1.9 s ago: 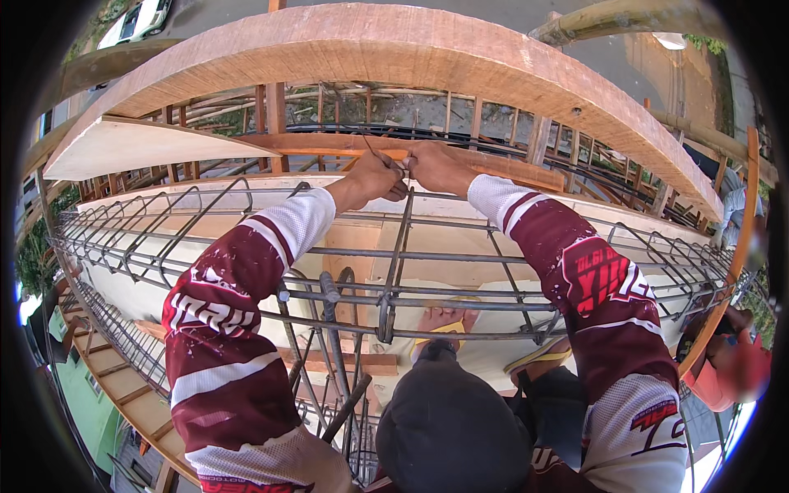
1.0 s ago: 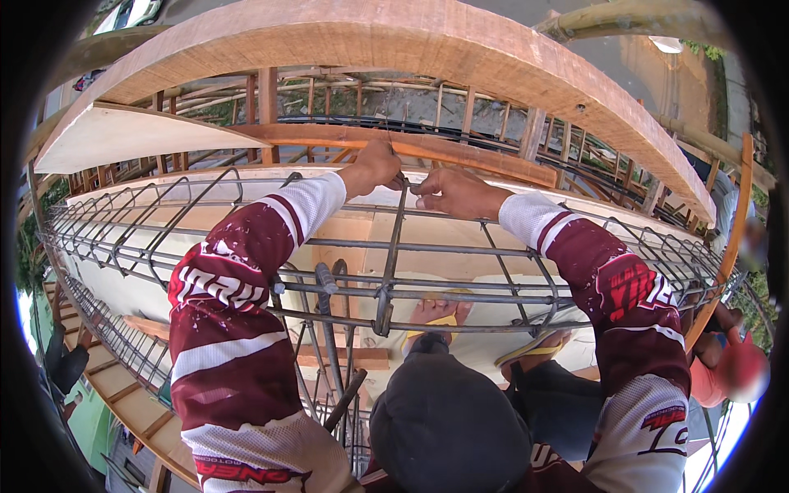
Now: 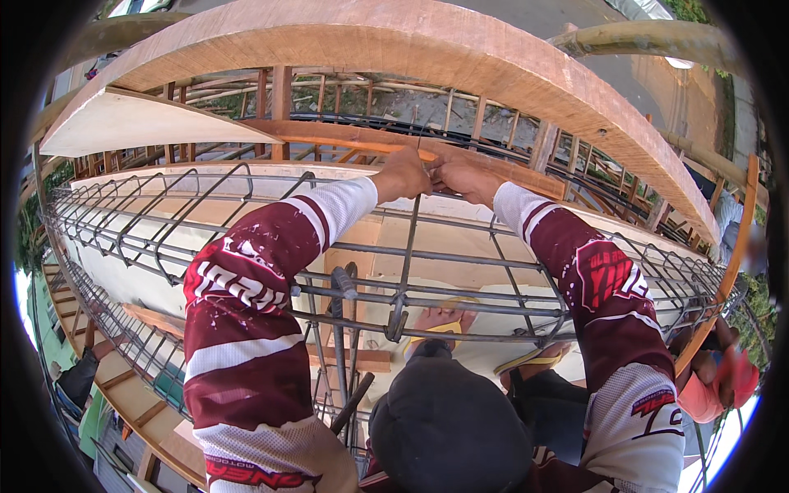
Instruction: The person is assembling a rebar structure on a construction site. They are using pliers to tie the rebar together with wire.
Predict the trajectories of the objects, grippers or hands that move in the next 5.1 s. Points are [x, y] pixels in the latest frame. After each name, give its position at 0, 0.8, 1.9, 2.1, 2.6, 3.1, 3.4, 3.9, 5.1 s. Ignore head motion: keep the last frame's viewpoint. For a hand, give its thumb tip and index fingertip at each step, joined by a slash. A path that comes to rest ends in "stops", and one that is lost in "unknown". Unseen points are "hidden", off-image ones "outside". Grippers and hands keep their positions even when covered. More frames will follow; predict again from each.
metal tying pliers: hidden hidden hidden hidden [543, 333] [530, 325] [527, 332] [477, 345] hidden
thin tie wire: [423, 166] [416, 159] [416, 185] hidden hidden hidden hidden hidden hidden
left hand: [430, 192]/[413, 186] [417, 174]/[415, 174] [413, 186]/[417, 187] [413, 187]/[416, 187] [399, 178]/[403, 177] [403, 172]/[404, 172] [403, 170]/[404, 172] [402, 169]/[404, 170] [423, 170]/[413, 173]
right hand: [427, 179]/[421, 180] [430, 181]/[427, 181] [425, 181]/[436, 182] [467, 198]/[477, 186] [543, 372]/[547, 358] [556, 327]/[553, 314] [546, 343]/[548, 330] [475, 355]/[480, 328] [523, 381]/[519, 365]

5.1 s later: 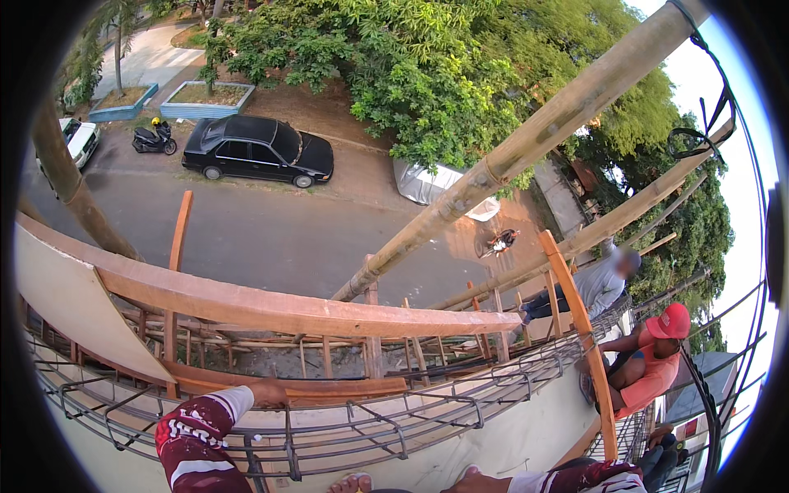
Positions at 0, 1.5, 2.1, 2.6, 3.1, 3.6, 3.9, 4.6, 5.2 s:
metal tying pliers: hidden [323, 381] [310, 389] [312, 387] [309, 389] [309, 380] [322, 384] stops
left hand: [289, 402]/[283, 406] [287, 408]/[291, 410] [288, 407]/[286, 409] [287, 407]/[285, 407] [287, 406]/[287, 408] [299, 392]/[296, 385] [329, 406]/[321, 391] [335, 392]/[323, 389] [330, 394]/[326, 390]
right hand: outside [352, 372]/[336, 373] [344, 377]/[324, 371] [337, 371]/[326, 365] [329, 369]/[324, 367] [321, 377]/[327, 365] [332, 385]/[332, 376] stops

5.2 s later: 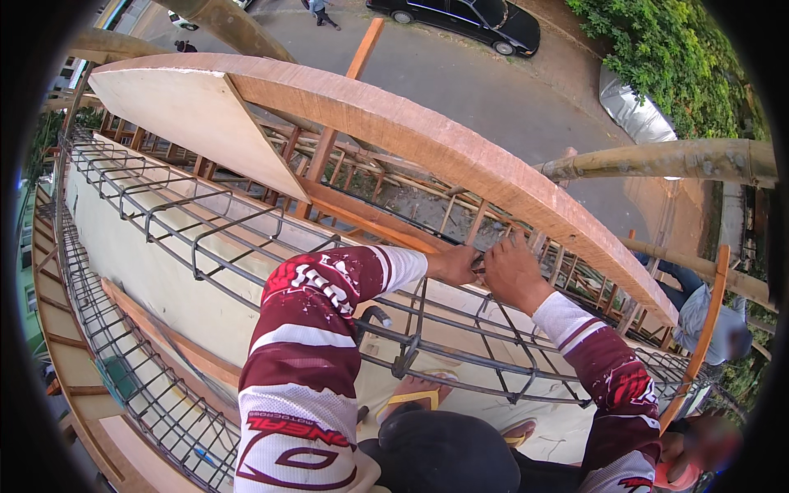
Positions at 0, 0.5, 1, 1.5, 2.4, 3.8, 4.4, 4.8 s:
right hand: [484, 270]/[493, 255] [485, 274]/[494, 277] [488, 271]/[501, 263] [482, 258]/[496, 260] [483, 263]/[487, 248] [485, 267]/[498, 262] [483, 268]/[496, 259] [481, 257]/[489, 249]

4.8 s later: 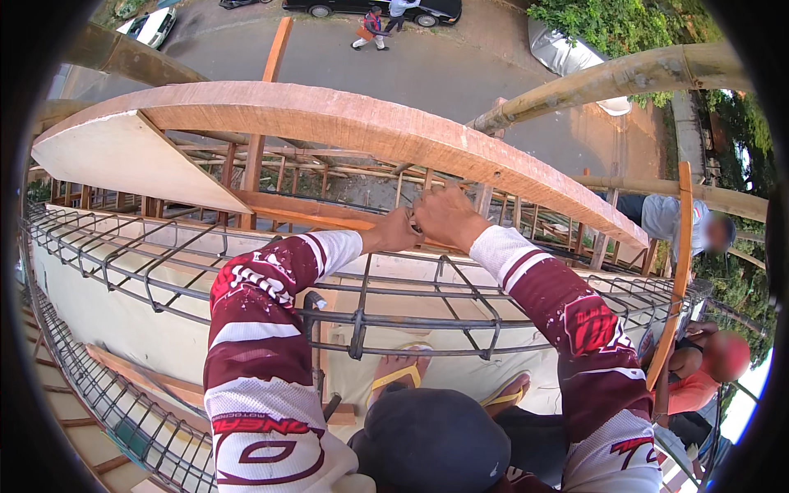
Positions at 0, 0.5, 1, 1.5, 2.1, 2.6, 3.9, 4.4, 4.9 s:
metal tying pliers: [414, 224] [422, 225] [422, 218] [412, 217] [399, 207] [413, 228] [407, 211] [413, 231] [407, 218]
right hand: [423, 221]/[430, 212] [423, 223]/[439, 221] [431, 227]/[440, 213] [427, 222]/[424, 206] [413, 216]/[411, 201] [419, 231]/[434, 226] [420, 216]/[412, 196] [420, 229]/[433, 224] [418, 219]/[424, 213]

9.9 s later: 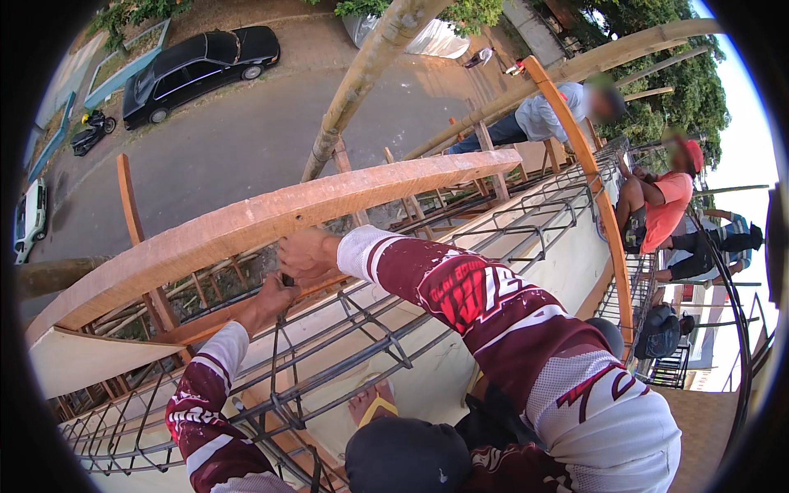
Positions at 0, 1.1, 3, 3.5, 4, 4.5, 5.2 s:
metal tying pliers: [288, 280] [290, 272] [546, 143] [567, 144] [605, 144] [588, 174] [603, 186]
left hand: [301, 289]/[298, 284] [310, 282]/[298, 279] [517, 61]/[522, 77] [525, 32]/[524, 46] [596, 54]/[573, 46] [584, 44]/[559, 33] [537, 14]/[510, 16]
right hand: [293, 277]/[293, 263] [289, 273]/[298, 257] [568, 221]/[550, 197] [604, 212]/[594, 203] [614, 213]/[610, 202] [647, 208]/[639, 196] [618, 176]/[607, 172]

